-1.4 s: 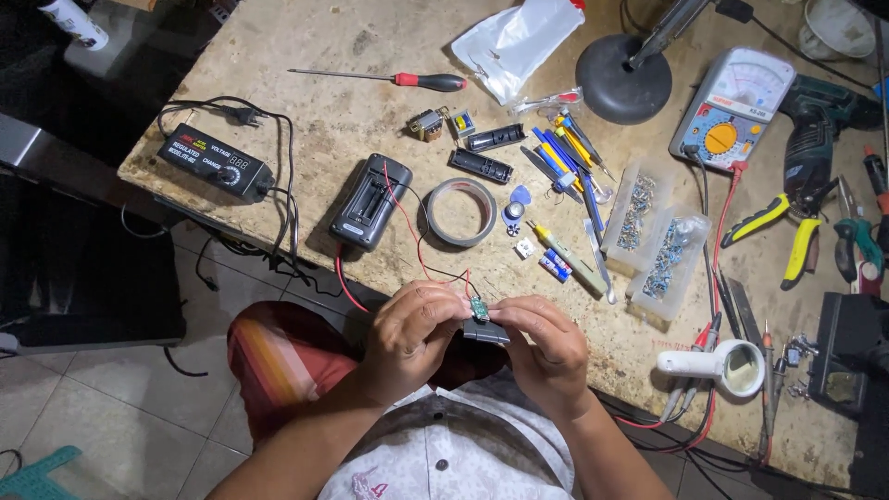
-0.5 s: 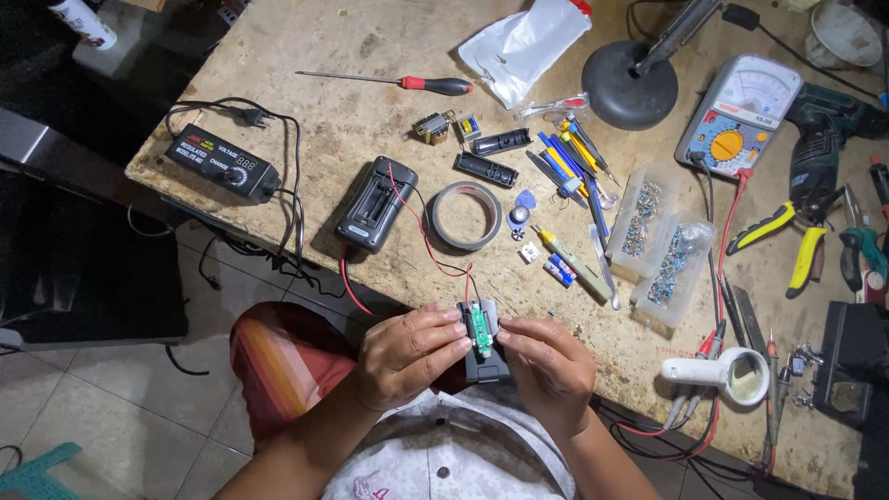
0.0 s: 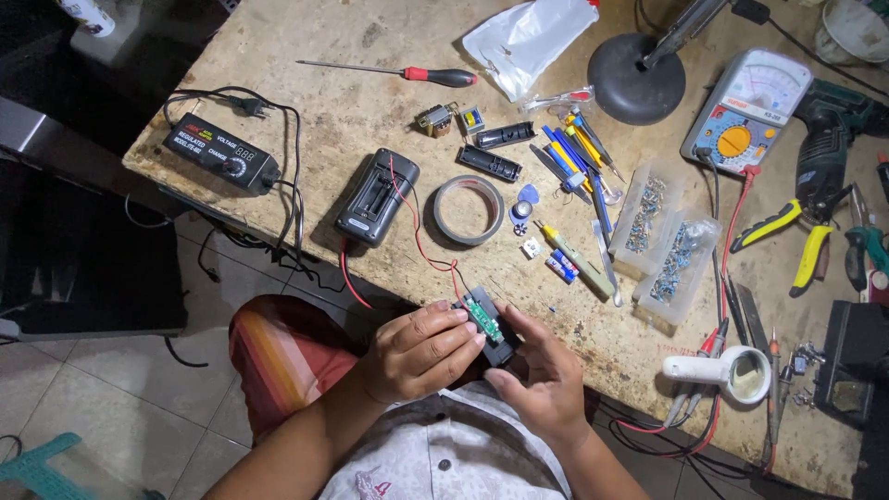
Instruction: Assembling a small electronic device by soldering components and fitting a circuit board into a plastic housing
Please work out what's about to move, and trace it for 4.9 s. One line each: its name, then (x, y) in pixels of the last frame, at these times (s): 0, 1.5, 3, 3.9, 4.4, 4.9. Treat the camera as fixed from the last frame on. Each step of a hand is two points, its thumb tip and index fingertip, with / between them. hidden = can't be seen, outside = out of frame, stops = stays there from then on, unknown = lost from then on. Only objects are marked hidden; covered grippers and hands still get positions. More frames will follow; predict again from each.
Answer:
black plastic cover with green circuit board: (488, 325) (481, 287) (483, 261) (511, 255) (505, 260) (505, 261)
left hand: (474, 344)/(483, 341) (463, 303)/(460, 289) (467, 292)/(466, 286) (407, 287)/(391, 259) (398, 253)/(334, 196) (393, 237)/(332, 183)
right hand: (487, 375)/(508, 311) (484, 307)/(481, 315) (499, 268)/(485, 255) (522, 273)/(527, 271) (517, 274)/(517, 266) (516, 277)/(517, 267)

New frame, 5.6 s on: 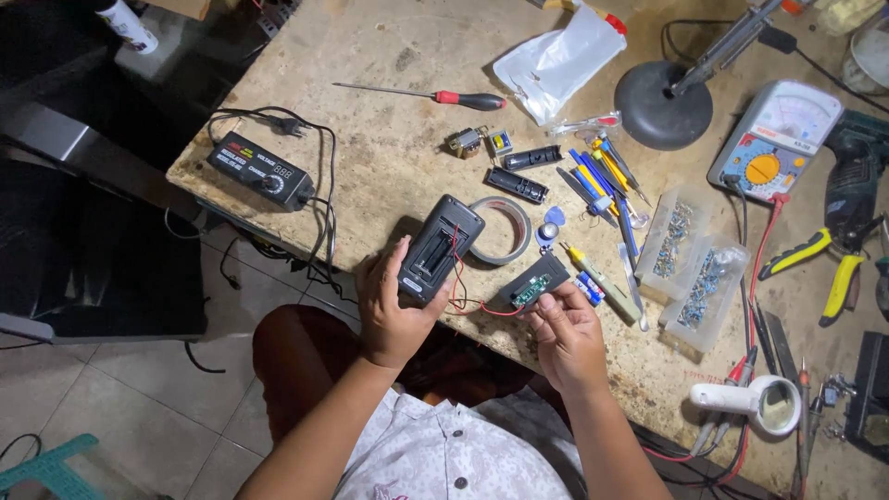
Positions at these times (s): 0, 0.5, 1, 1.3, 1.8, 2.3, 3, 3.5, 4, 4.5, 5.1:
black plastic cover with green circuit board: (533, 283) (532, 284) (503, 276) (489, 264) (488, 271) (484, 272) (492, 276) (494, 277) (517, 267) (528, 275) (528, 292)
left hand: (452, 279)/(406, 239) (445, 283)/(414, 246) (444, 281)/(410, 240) (443, 285)/(404, 231) (433, 298)/(398, 238) (434, 293)/(399, 242) (490, 299)/(486, 281) (493, 298)/(491, 277) (442, 287)/(429, 252) (500, 324)/(500, 309) (522, 327)/(513, 305)
right hand: (548, 299)/(546, 288) (551, 300)/(547, 289) (514, 291)/(511, 283) (503, 277)/(498, 269) (498, 281)/(495, 272) (498, 287)/(495, 279) (493, 291)/(492, 277) (494, 291)/(493, 283) (535, 279)/(530, 273) (542, 289)/(541, 286) (534, 306)/(531, 295)

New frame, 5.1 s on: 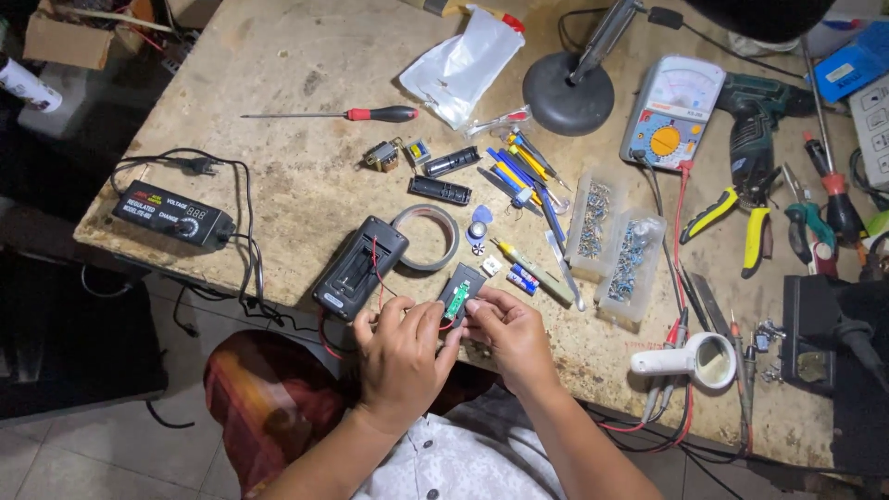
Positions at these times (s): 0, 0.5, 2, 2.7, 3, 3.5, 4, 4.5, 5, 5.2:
black plastic cover with green circuit board: (460, 293) (459, 291) (462, 294) (458, 298) (457, 302) (392, 287) (463, 293) (453, 288) stops
soldering iron: (861, 347) (861, 347) outside (762, 400) (878, 404) outside outside (612, 365) (539, 350) (534, 352)
left hand: (457, 328)/(443, 308) (458, 322)/(441, 300) (439, 319)/(440, 314) (437, 325)/(436, 323) (434, 333)/(435, 324) (371, 314)/(367, 314) (438, 321)/(440, 313) (434, 313)/(437, 311) stops
right hand: (470, 305)/(467, 294) (485, 326)/(481, 304) outside (800, 446)/(805, 418) outside outside outside (633, 379)/(638, 361) (549, 364)/(562, 352) (542, 365)/(553, 355)

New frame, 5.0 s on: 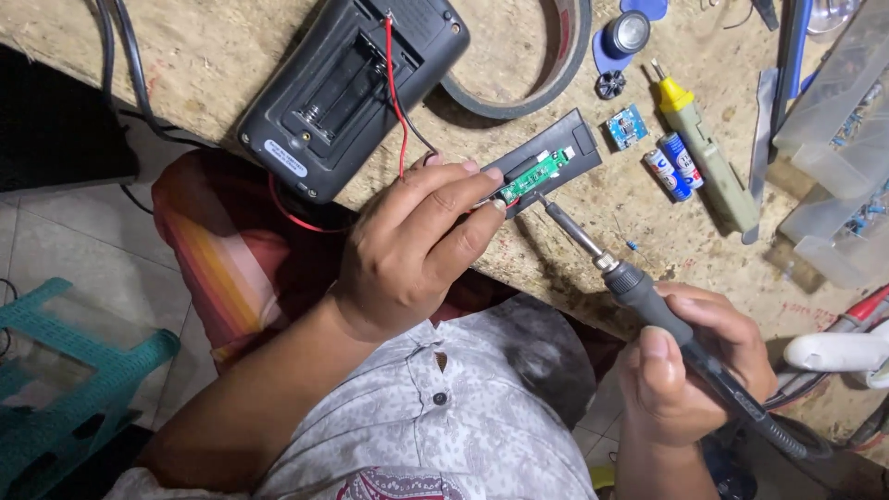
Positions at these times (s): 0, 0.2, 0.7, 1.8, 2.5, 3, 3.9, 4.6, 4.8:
soldering iron: (656, 311) (645, 314) (648, 311) (643, 307) (653, 308) (657, 305) (653, 306) (632, 305) (630, 304)
left hand: (490, 214)/(498, 210) (488, 210)/(496, 211) (486, 216)/(496, 208) (485, 210)/(497, 209) (498, 212)/(496, 214) (499, 225)/(472, 223) (486, 259)/(466, 230) (479, 210)/(452, 235) (478, 211)/(450, 235)
right hand: (658, 330)/(681, 307) (644, 326)/(663, 308) (648, 325)/(669, 306) (650, 326)/(670, 301) (664, 330)/(683, 302) (666, 332)/(687, 301) (663, 332)/(680, 305) (635, 325)/(662, 302) (636, 323)/(661, 300)

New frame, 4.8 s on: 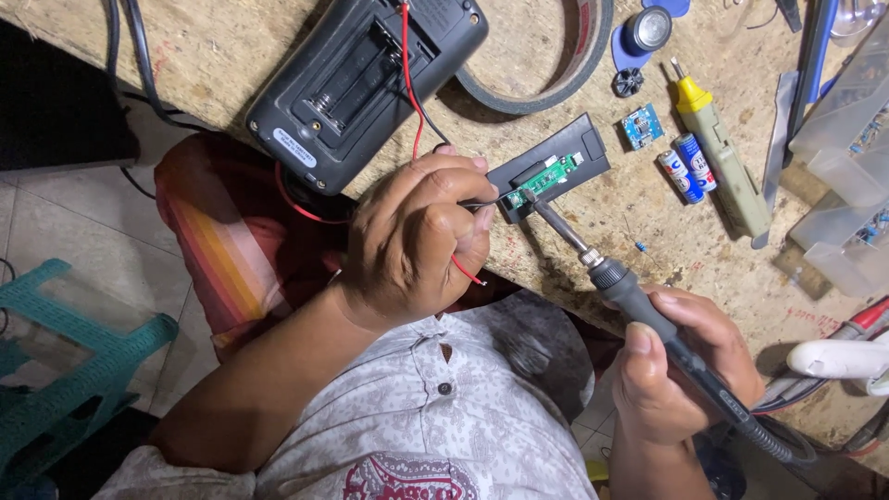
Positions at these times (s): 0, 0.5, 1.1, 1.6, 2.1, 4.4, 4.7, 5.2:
black device housing with red and black wires: (365, 79) (365, 79) (365, 79) (365, 79) (365, 79) (365, 81) (372, 83) (331, 61)
soldering iron: (635, 306) (635, 305) (634, 303) (634, 305) (635, 303) hidden outside outside
left hand: (488, 209)/(459, 232) (486, 211)/(458, 231) (485, 210)/(460, 227) (483, 209)/(458, 226) (485, 208)/(457, 228) (356, 38)/outside (388, 31)/(404, 2) (327, 3)/outside

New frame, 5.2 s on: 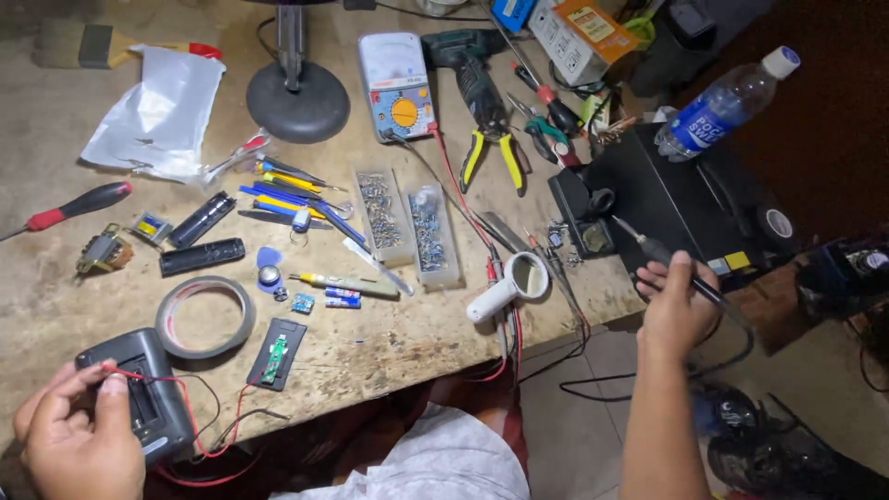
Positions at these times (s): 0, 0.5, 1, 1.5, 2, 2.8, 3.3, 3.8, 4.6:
black plastic cover with green circuit board: (276, 354) (276, 354) (276, 354) (276, 354) (276, 354) (276, 354) (293, 341) stops
black device housing with red and black wires: (136, 399) (157, 386) (154, 392) (151, 392) (128, 402) (123, 395) stops
soldering iron: (667, 260) (608, 202) (608, 202) (608, 202) (608, 202) hidden hidden hidden hidden
left hand: (115, 376)/(100, 366) (125, 367)/(120, 353) (124, 369)/(110, 351) (113, 378)/(99, 358) (69, 394)/(59, 378) (98, 405)/(93, 394) (287, 372)/(264, 351) (265, 367)/(274, 351) (273, 355)/(271, 341)
right hand: (684, 257)/(678, 257) (628, 206)/(631, 200) (612, 261)/(620, 255) (229, 456)/(222, 377) outside/(130, 477) outside/(240, 496) (298, 378)/(294, 368) (312, 371)/(306, 358) (305, 362)/(307, 346)

